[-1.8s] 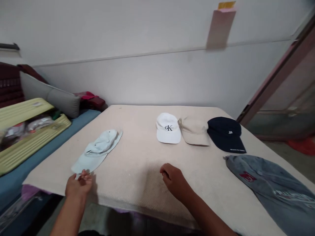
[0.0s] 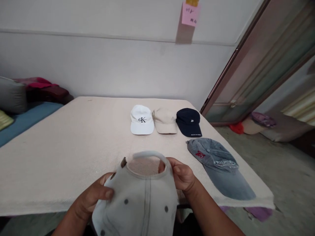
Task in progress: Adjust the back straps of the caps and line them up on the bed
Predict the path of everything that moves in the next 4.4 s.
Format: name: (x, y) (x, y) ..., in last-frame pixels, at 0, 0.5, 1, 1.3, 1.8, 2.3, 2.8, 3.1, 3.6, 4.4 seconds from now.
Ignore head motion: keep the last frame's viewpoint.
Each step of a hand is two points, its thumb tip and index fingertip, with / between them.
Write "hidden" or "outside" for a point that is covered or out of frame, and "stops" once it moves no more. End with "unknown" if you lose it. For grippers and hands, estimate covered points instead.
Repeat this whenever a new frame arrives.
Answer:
pale blue polo cap: (138, 200) (138, 205) (139, 209) (138, 209) (137, 211) (137, 212) (137, 213) (137, 214) stops
left hand: (114, 192)/(124, 179) (129, 176)/(133, 175) (133, 176)/(136, 172) (134, 176)/(135, 174) (133, 175)/(134, 173) (134, 177)/(135, 177) (135, 180)/(135, 180) (137, 183)/(138, 185) (138, 186)/(140, 188) unknown
right hand: (174, 169)/(162, 168) (161, 164)/(158, 162) (158, 156)/(152, 162) (151, 170)/(151, 175) (149, 172)/(149, 179) (147, 175)/(147, 182) (147, 180)/(148, 184) (148, 184)/(149, 188) (143, 187)/(145, 191) (144, 185)/(143, 183)

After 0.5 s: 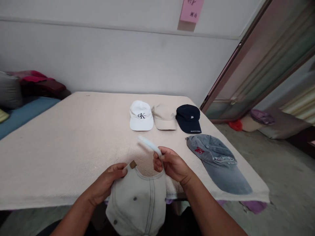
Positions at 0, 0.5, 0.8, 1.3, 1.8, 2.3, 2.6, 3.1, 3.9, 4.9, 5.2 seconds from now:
pale blue polo cap: (137, 200) (137, 204) (136, 204) (136, 206) (136, 207) (136, 208) (135, 210) (135, 213) stops
left hand: (128, 171)/(132, 170) (132, 172)/(135, 168) (133, 172)/(134, 170) (132, 171)/(133, 169) (133, 173)/(134, 172) (134, 175)/(134, 175) (136, 178)/(137, 180) (137, 181)/(138, 183) unknown
right hand: (160, 160)/(158, 158) (157, 152)/(152, 157) (150, 166)/(150, 170) (148, 168)/(148, 175) (146, 170)/(146, 177) (146, 175)/(147, 179) (147, 179)/(148, 183) (142, 182)/(144, 186) (143, 180)/(142, 178) (138, 180)/(141, 179) (139, 179)/(141, 179)

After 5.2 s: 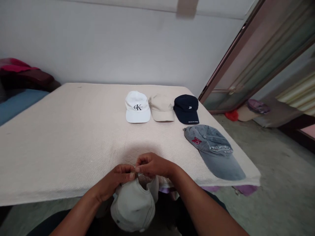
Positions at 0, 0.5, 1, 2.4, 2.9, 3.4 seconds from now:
pale blue polo cap: (133, 203) (138, 192) (137, 179) (161, 149) stops
left hand: (136, 175)/(140, 174) (139, 175)/(142, 173) (129, 156)/(132, 155) (148, 143)/(149, 138) (135, 157)/(136, 154) (130, 192)/(129, 181)
right hand: (136, 171)/(138, 171) (139, 173)/(140, 171) (146, 160)/(147, 164) (187, 130)/(185, 129) unknown

